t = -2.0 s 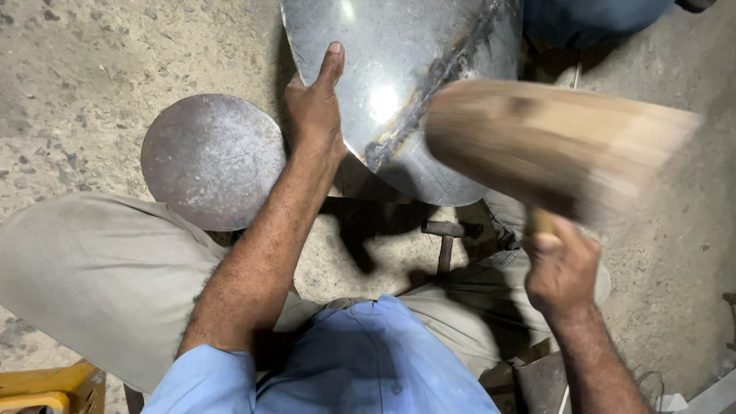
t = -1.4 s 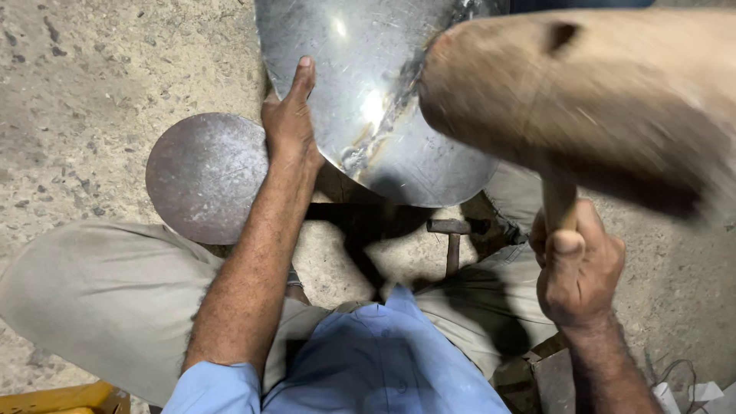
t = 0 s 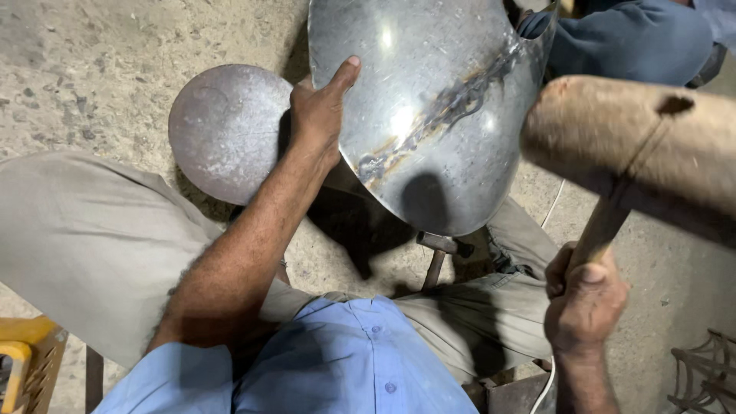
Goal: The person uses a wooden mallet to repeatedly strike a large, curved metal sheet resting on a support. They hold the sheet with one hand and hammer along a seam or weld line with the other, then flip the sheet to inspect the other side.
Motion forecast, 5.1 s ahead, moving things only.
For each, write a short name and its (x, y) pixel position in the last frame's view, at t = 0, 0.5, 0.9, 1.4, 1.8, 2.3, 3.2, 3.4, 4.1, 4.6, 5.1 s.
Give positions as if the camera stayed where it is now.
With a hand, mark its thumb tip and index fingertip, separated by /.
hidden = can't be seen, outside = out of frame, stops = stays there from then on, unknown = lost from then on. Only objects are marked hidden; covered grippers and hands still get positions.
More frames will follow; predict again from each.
wooden mallet: (638, 155) (510, 102) (591, 43) (583, 99) (486, 104) (523, 126) (553, 138) (570, 137) (646, 145) (666, 162) (678, 169)
curved welded metal sheet: (425, 80) (440, 48) (440, 16) (388, 0) outside outside stops
left hand: (355, 65)/(349, 69) (336, 53)/(329, 62) (319, 29)/(302, 43) (308, 17)/(305, 28) (295, 13)/(262, 15) (461, 216)/(454, 116) (545, 120)/(542, 30) (597, 68)/outside (636, 184)/(643, 76) (712, 127)/(678, 21) (575, 288)/(564, 158)
right hand: (592, 257)/(557, 255) (556, 224)/(537, 246) (588, 212)/(552, 224) (558, 206)/(543, 219) (527, 205)/(529, 224) (525, 218)/(502, 235) (551, 232)/(520, 243) (563, 228)/(534, 240) (622, 246)/(584, 258) (649, 261)/(599, 273) (648, 267)/(605, 271)

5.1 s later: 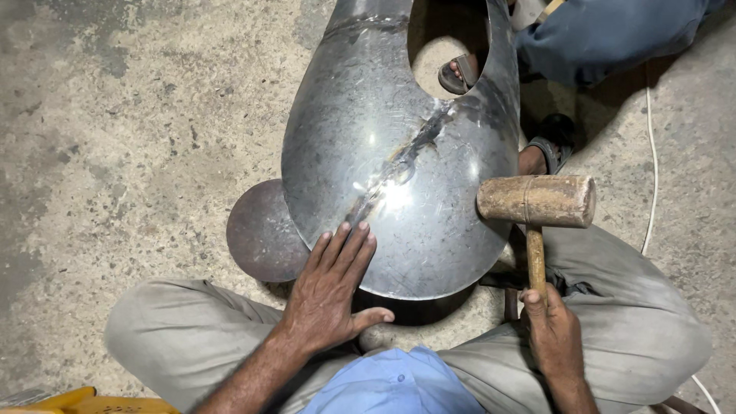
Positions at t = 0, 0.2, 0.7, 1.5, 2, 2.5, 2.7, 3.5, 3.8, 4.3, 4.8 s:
wooden mallet: (536, 202) (528, 204) (485, 204) (478, 134) (455, 169) (481, 120) (472, 103) (510, 113) (528, 117) (443, 177) (546, 137)
curved welded metal sheet: (400, 129) (400, 129) (367, 145) (348, 165) (348, 162) (362, 150) (361, 154) (369, 150) (376, 151) (373, 156) (362, 172)
left hand: (391, 320)/(367, 240) (354, 293)/(314, 237) (317, 211)/(319, 216) (317, 227)/(313, 221) (315, 225)/(314, 218) (329, 201)/(322, 198) (328, 203)/(323, 197) (335, 189)/(329, 184) (336, 193)/(328, 188) (329, 207)/(327, 204) (340, 215)/(333, 210)
right hand: (530, 290)/(520, 300) (527, 293)/(529, 305) (523, 296)/(523, 316) (531, 246)/(527, 264) (516, 259)/(531, 277) (519, 228)/(514, 243) (525, 227)/(521, 249) (529, 219)/(521, 233) (552, 231)/(540, 243) (525, 265)/(543, 278) (568, 253)/(556, 267)

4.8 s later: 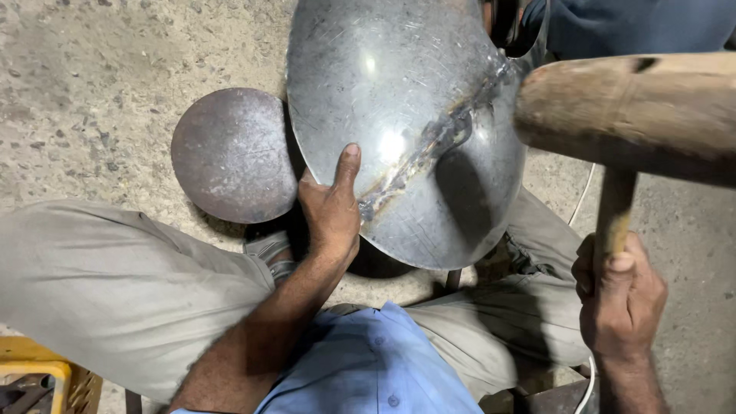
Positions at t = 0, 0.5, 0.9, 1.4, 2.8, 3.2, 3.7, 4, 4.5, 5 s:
wooden mallet: (633, 117) (501, 117) (513, 100) (639, 114) (599, 114) (503, 122) (677, 82) (601, 67) (581, 103) (578, 67)
curved welded metal sheet: (408, 101) (418, 101) (420, 96) (410, 108) (401, 110) (384, 119) (397, 125) (397, 121) (396, 124) (388, 126)
left hand: (353, 151)/(331, 140) (352, 155)/(336, 144) (352, 156)/(336, 148) (330, 158)/(320, 152) (313, 169)/(306, 162) (310, 170)/(302, 162) (315, 182)/(300, 168) (312, 185)/(300, 170) (310, 185)/(300, 171) (290, 180)/(286, 172)
right hand: (619, 247)/(583, 254) (550, 243)/(548, 262) (567, 238)/(553, 264) (636, 244)/(592, 247) (608, 240)/(579, 250) (566, 237)/(566, 258) (657, 244)/(601, 251) (613, 227)/(573, 238) (606, 233)/(572, 244) (591, 228)/(562, 243)

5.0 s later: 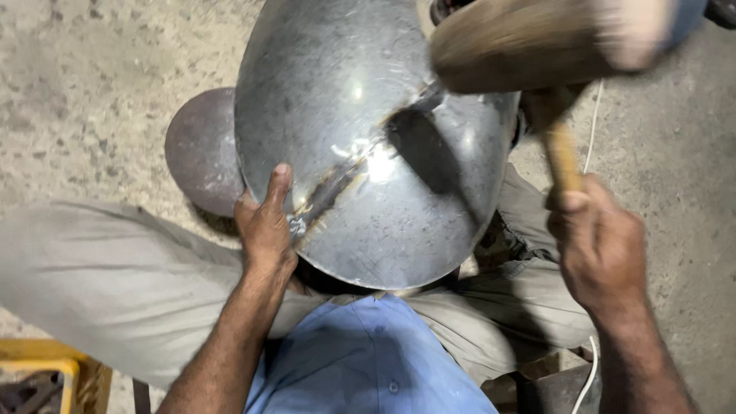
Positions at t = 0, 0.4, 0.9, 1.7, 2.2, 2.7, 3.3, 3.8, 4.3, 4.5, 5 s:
wooden mallet: (546, 44) (633, 33) (477, 126) (508, 140) (630, 226) (611, 213) (477, 155) (471, 107) (578, 77) (476, 87) (473, 78)
curved welded metal sheet: (374, 115) (363, 115) (366, 116) (382, 110) (469, 124) (383, 110) (382, 99) (368, 100) (364, 107) (367, 103) (369, 96)
left hand: (282, 171)/(280, 165) (277, 169)/(274, 161) (279, 179)/(278, 171) (257, 185)/(284, 170) (347, 30)/(378, 12) (242, 168)/(271, 148) (261, 164)/(271, 166) (255, 157)/(271, 162) (254, 165)/(267, 166) (251, 165)/(263, 165) (251, 167)/(262, 172)
right hand: (568, 197)/(544, 216) (617, 202)/(577, 215) (546, 233)/(552, 248) (540, 247)/(534, 273) (580, 317)/(572, 333) (560, 297)/(557, 315) (524, 262)/(528, 267) (534, 222)/(536, 247) (580, 215)/(553, 235) (534, 211)/(533, 241) (530, 201)/(532, 221)

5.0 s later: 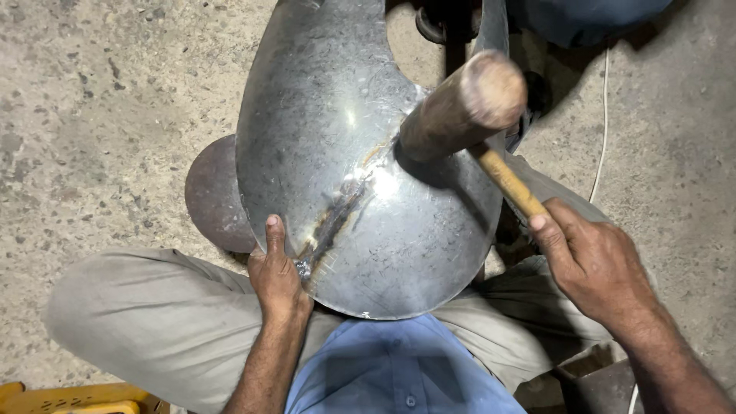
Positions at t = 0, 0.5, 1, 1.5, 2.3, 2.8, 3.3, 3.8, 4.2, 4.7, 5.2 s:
wooden mallet: (462, 109) (461, 128) (463, 136) (456, 139) (511, 99) (497, 149) (545, 68) (631, 132) (559, 144) (478, 105) (527, 107)
curved welded metal sheet: (368, 138) (372, 136) (369, 130) (367, 132) (367, 129) (366, 133) (370, 138) (366, 148) (355, 149) (354, 150) (354, 155)
left hand: (270, 221)/(281, 220) (274, 221)/(287, 217) (276, 221)/(288, 218) (282, 220)/(290, 217) (293, 211)/(294, 207) (284, 215)/(293, 215) (286, 228)/(299, 231) (279, 237)/(294, 240) (267, 238)/(279, 234) (257, 237)/(267, 227) (257, 237)/(267, 227)
right hand: (535, 221)/(542, 236) (532, 229)/(535, 240) (527, 237)/(530, 245) (529, 245)/(537, 258) (555, 234)/(546, 244) (543, 243)/(543, 255) (582, 222)/(561, 234) (603, 250)/(570, 238) (564, 251)/(560, 248) (554, 236)/(546, 256) (567, 220)/(565, 236)

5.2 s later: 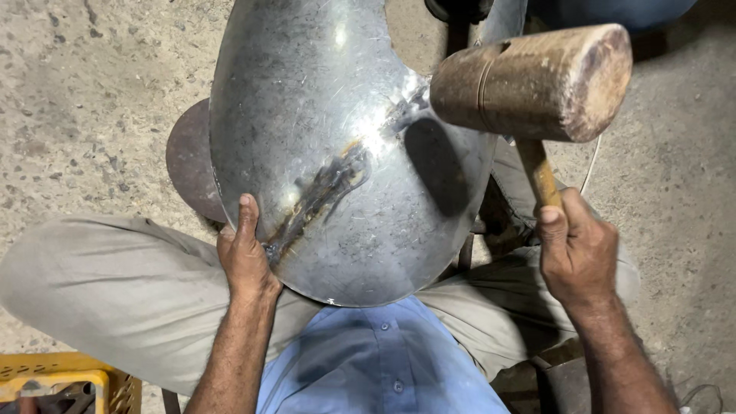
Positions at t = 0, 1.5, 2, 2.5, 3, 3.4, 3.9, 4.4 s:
wooden mallet: (529, 87) (475, 94) (586, 71) (477, 95) (551, 89) (599, 92) (494, 91) (591, 71)
curved welded metal sheet: (351, 124) (376, 104) (385, 107) (385, 101) (386, 113) (380, 120) (356, 122) (364, 120)
left hand: (245, 199)/(256, 191) (274, 189)/(286, 184) (282, 196)/(295, 198) (281, 191)/(296, 191) (272, 194)/(282, 185) (264, 194)/(271, 185) (251, 186)/(259, 178) (251, 183)/(261, 179)
right hand: (556, 203)/(551, 220) (528, 218)/(534, 239) (588, 214)/(558, 219) (530, 225)/(539, 236) (576, 229)/(564, 242) (605, 226)/(582, 233) (549, 213)/(546, 232) (600, 209)/(573, 224)

